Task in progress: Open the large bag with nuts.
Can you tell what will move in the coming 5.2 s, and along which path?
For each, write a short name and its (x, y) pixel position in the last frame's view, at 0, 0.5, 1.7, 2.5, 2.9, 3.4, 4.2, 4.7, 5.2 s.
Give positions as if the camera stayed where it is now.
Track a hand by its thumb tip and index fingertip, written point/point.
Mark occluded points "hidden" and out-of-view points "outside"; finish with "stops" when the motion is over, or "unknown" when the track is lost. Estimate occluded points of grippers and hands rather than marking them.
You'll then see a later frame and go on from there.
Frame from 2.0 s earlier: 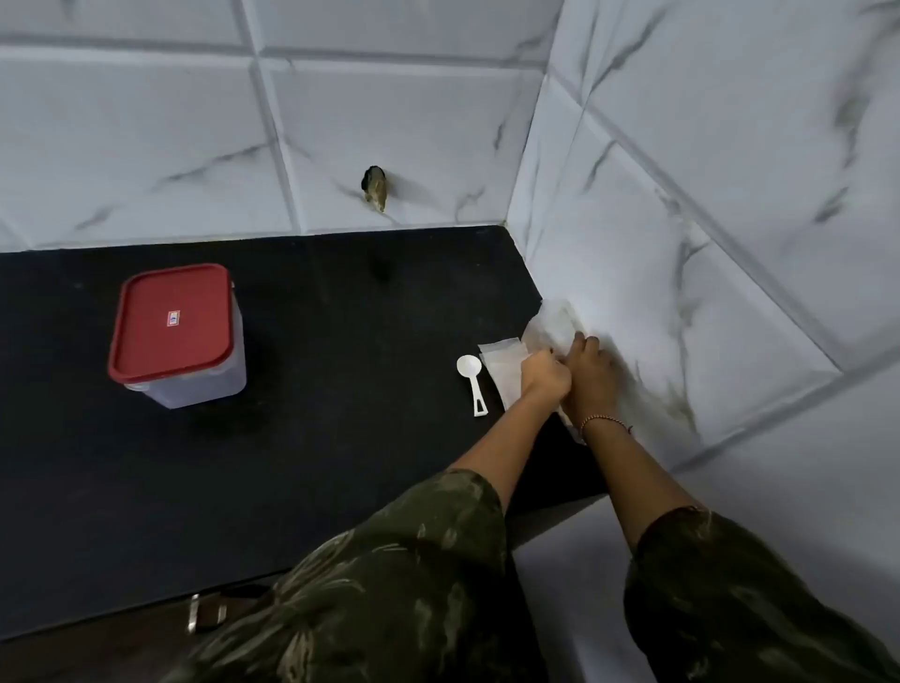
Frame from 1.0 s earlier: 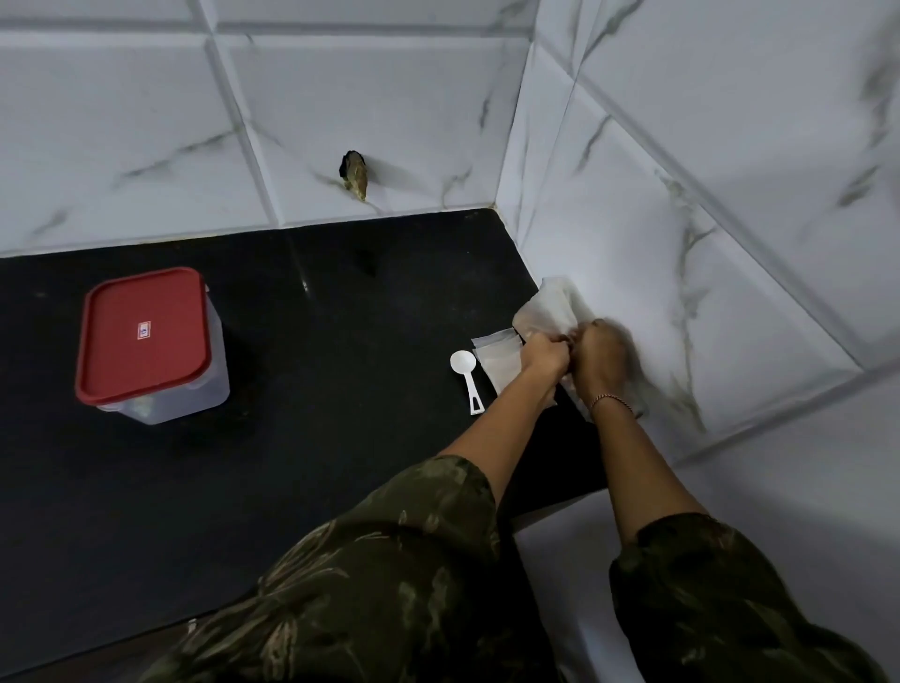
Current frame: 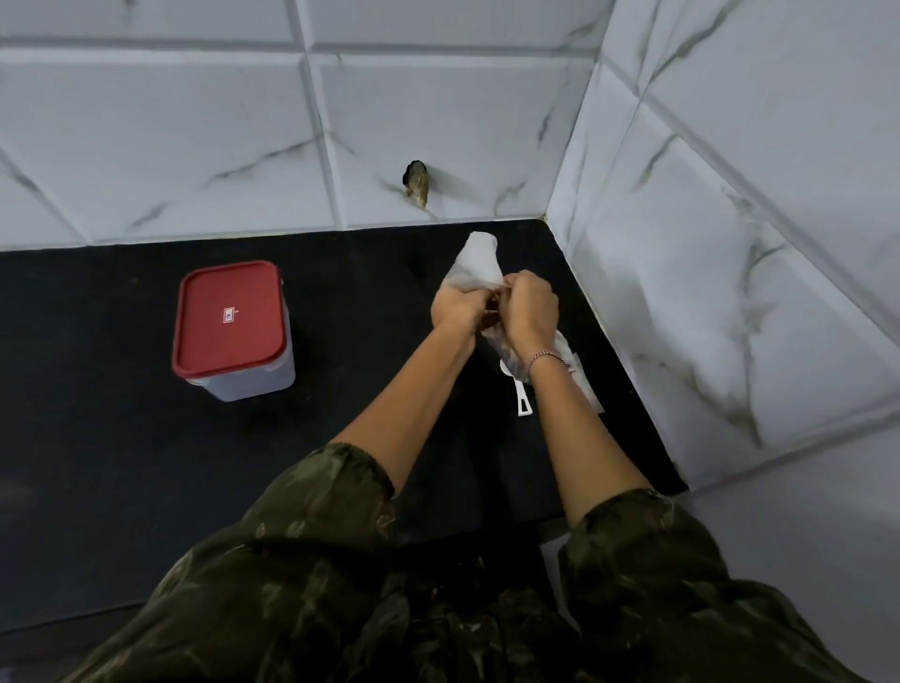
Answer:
large zip bag of nuts: (481, 289) (436, 379) (431, 406) (427, 390) (423, 392) (428, 391) (419, 385) (418, 398) (426, 401)
left hand: (495, 294)/(493, 299) (442, 333)/(432, 356) (406, 385)/(381, 367) (406, 347)/(419, 364) (403, 348)/(393, 345) (386, 322)/(387, 316) (382, 319)/(401, 323) (338, 328)/(358, 336) (419, 311)/(383, 319)
right hand: (509, 282)/(506, 287) (444, 341)/(440, 354) (440, 387)/(429, 399) (444, 340)/(431, 339) (406, 352)/(417, 328) (414, 314)/(406, 304) (427, 329)/(418, 333) (470, 339)/(469, 334) (429, 322)/(433, 310)

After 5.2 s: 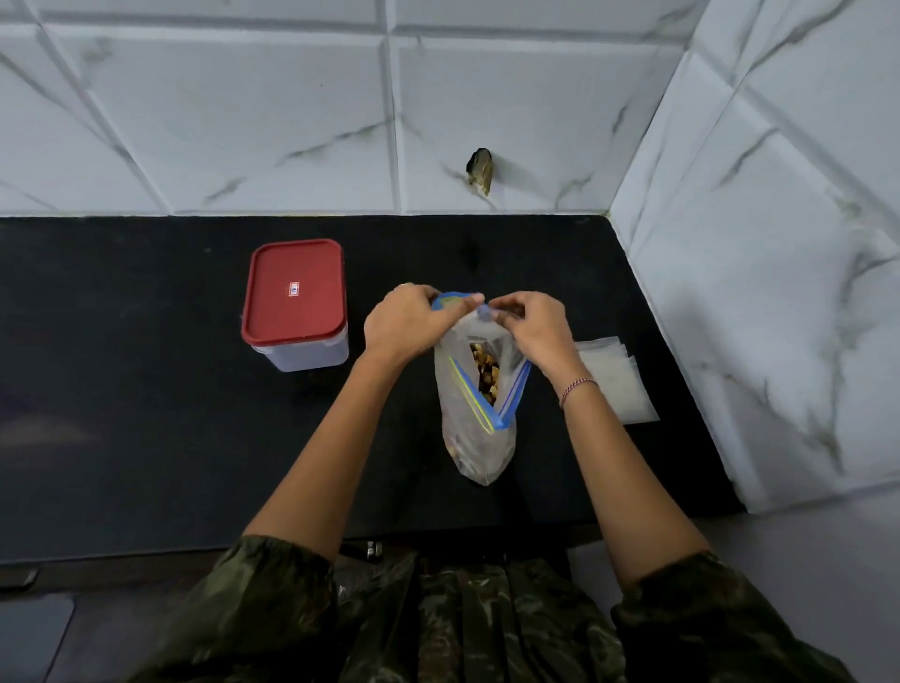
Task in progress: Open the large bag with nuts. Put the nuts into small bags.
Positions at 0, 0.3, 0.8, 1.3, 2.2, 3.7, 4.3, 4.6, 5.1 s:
large zip bag of nuts: (478, 390) (468, 388) (458, 383) (457, 382) (462, 393) (465, 397) (470, 396) (478, 395) (480, 394)
left hand: (482, 299)/(442, 304) (464, 311)/(446, 301) (441, 297)/(445, 312) (446, 390)/(412, 397) (393, 379)/(438, 398) (398, 334)/(379, 341) (438, 424)/(432, 431) (455, 437)/(452, 440) (446, 446)/(456, 433)
right hand: (488, 310)/(492, 300) (496, 300)/(488, 303) (480, 360)/(519, 333) (482, 387)/(474, 386) (504, 429)/(494, 421) (512, 326)/(530, 333) (478, 412)/(514, 418) (517, 433)/(511, 436) (515, 447)/(502, 429)

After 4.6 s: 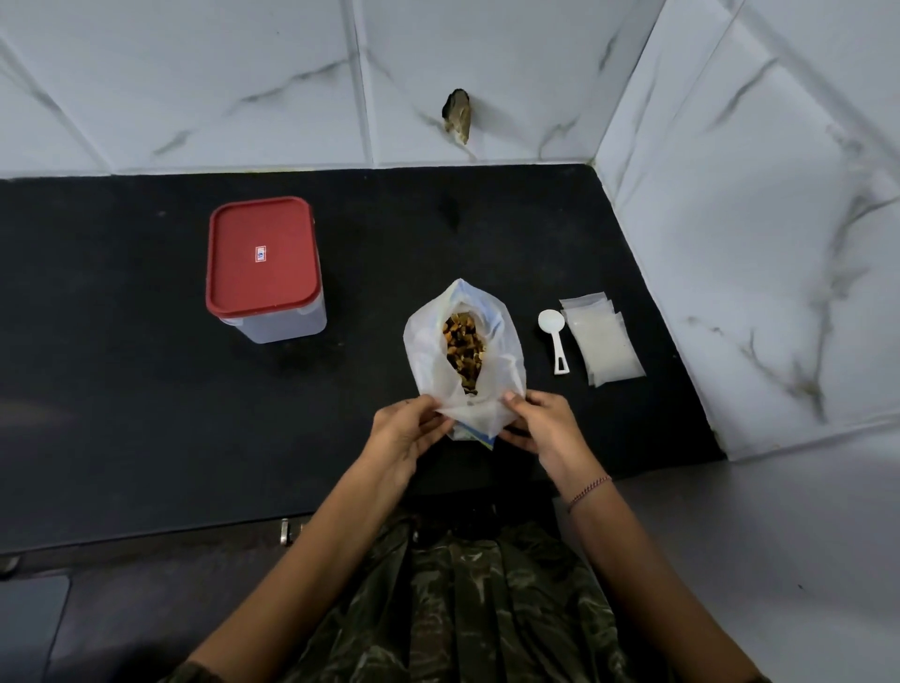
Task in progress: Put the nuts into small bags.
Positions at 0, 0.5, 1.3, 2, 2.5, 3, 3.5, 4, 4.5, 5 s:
large zip bag of nuts: (464, 359) (466, 358) (467, 360) (457, 368) (459, 369) (463, 371) (468, 374) (470, 369) (492, 372) (497, 374)
left hand: (442, 403)/(440, 406) (433, 412)/(443, 399) (451, 311)/(404, 294) (437, 304)/(436, 315) (408, 303)/(386, 300) (447, 377)/(414, 378) (426, 394)/(433, 394) (433, 395)/(448, 378) (456, 383)/(472, 373) (482, 323)/(452, 292)
right hand: (505, 396)/(499, 399) (503, 409)/(489, 392) (500, 308)/(523, 282) (487, 306)/(489, 295) (489, 291)/(496, 296) (479, 380)/(513, 378) (498, 399)/(489, 394) (510, 398)/(494, 380) (530, 389)/(513, 381) (513, 329)/(527, 287)

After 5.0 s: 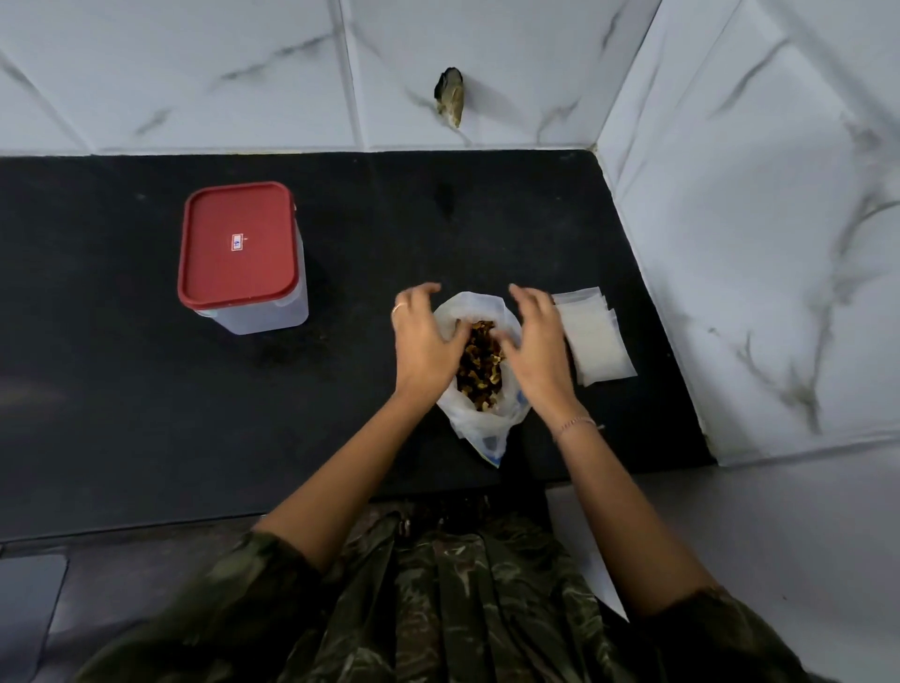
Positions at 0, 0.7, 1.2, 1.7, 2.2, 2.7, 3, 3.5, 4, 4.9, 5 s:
left hand: (466, 320)/(435, 286) (445, 298)/(441, 292) (460, 318)/(421, 291) (458, 389)/(440, 420) (436, 407)/(441, 401) (430, 391)/(441, 376) (440, 371)/(414, 363) (446, 303)/(449, 316) (447, 301)/(442, 292) (422, 348)/(433, 312) (427, 349)/(435, 314)
right hand: (498, 326)/(514, 283) (495, 297)/(499, 286) (505, 313)/(524, 297) (487, 403)/(512, 427) (502, 413)/(495, 406) (503, 416)/(498, 397) (513, 396)/(531, 378) (495, 312)/(480, 301) (489, 292)/(489, 279) (524, 344)/(532, 334) (524, 341)/(527, 333)

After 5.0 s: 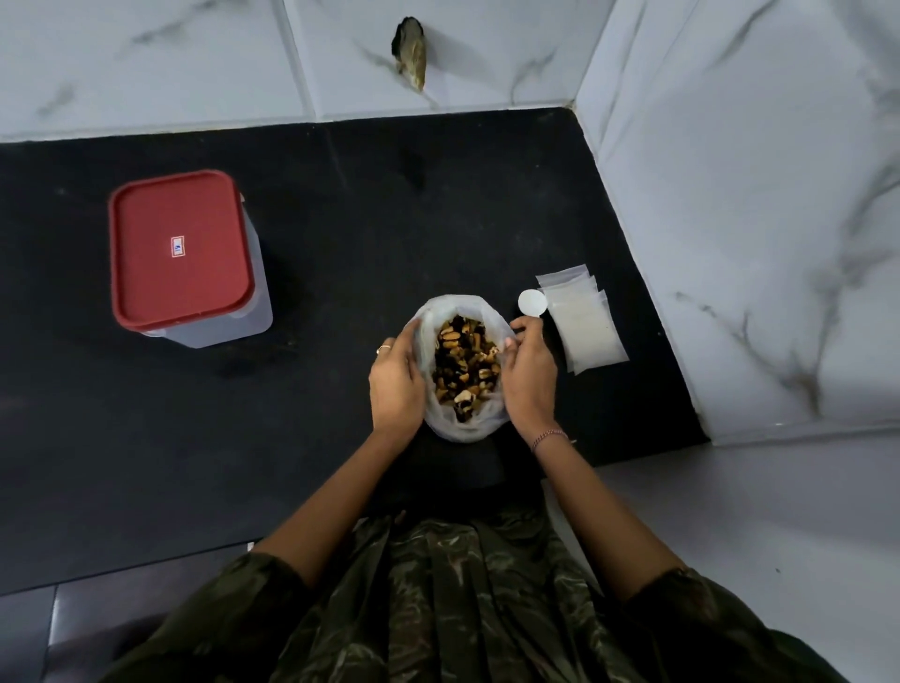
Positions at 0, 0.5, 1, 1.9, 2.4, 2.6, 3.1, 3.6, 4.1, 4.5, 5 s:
small clear zip bag: hidden hidden hidden (583, 319) (590, 329) (593, 324) (517, 312) (420, 326) (377, 333) (373, 332) (371, 340)
left hand: (408, 350)/(413, 310) (471, 437)/(418, 330) (484, 445)/(416, 319) (588, 345)/(576, 327) (582, 343)/(567, 322) (576, 324)/(558, 306) (483, 280)/(491, 282) (389, 301)/(396, 295) (414, 356)/(343, 275) (394, 352)/(358, 311) (395, 351)/(361, 310)
right hand: (511, 334)/(513, 324) (460, 432)/(496, 318) (463, 426)/(501, 316) (602, 327)/(609, 322) (614, 325)/(616, 309) (610, 319)/(625, 303) (548, 296)/(549, 289) (444, 315)/(444, 266) (388, 312)/(395, 315) (371, 314)/(381, 308) (355, 329)/(360, 313)

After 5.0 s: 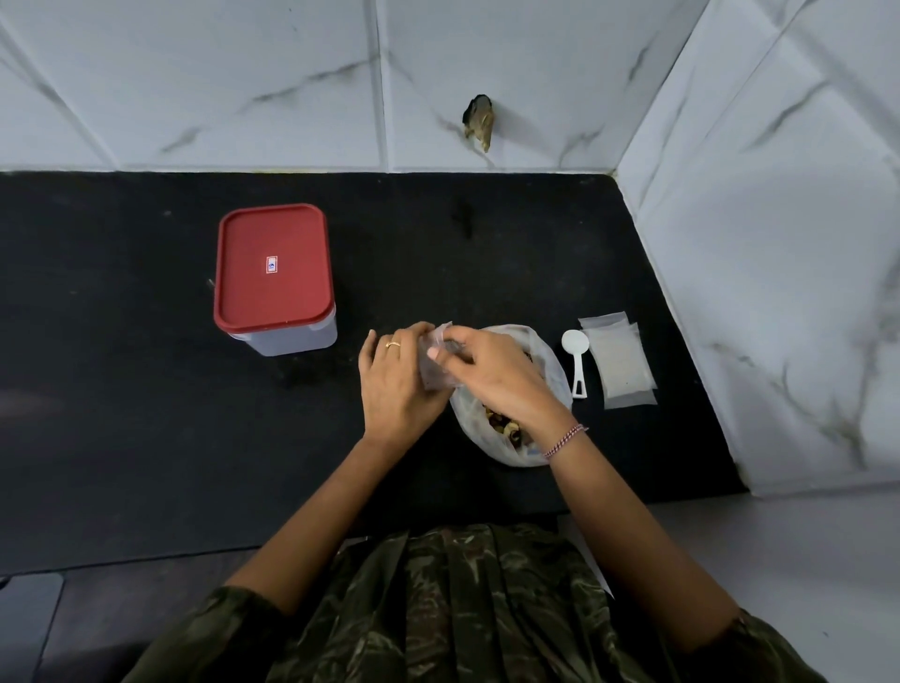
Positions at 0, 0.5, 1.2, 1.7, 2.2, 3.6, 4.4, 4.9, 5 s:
small clear zip bag: (437, 358) (426, 365) (435, 359) (429, 368) (416, 381) (441, 412) (458, 411) stops
white measuring spoon: (577, 356) (577, 356) (577, 356) (577, 356) (579, 355) (516, 369) (518, 373) (498, 365) (501, 367)
left hand: (457, 370)/(427, 331) (454, 380)/(437, 352) (451, 379)/(434, 348) (460, 372)/(430, 334) (455, 382)/(423, 357) (468, 424)/(447, 389) (475, 420)/(461, 396) stops
right hand: (429, 344)/(430, 332) (400, 378)/(416, 372) (409, 364)/(418, 375) (444, 365)/(458, 341) (580, 353)/(588, 346) (531, 407)/(523, 365) (534, 371)/(524, 363) (511, 370)/(506, 360) (518, 370)/(511, 361)

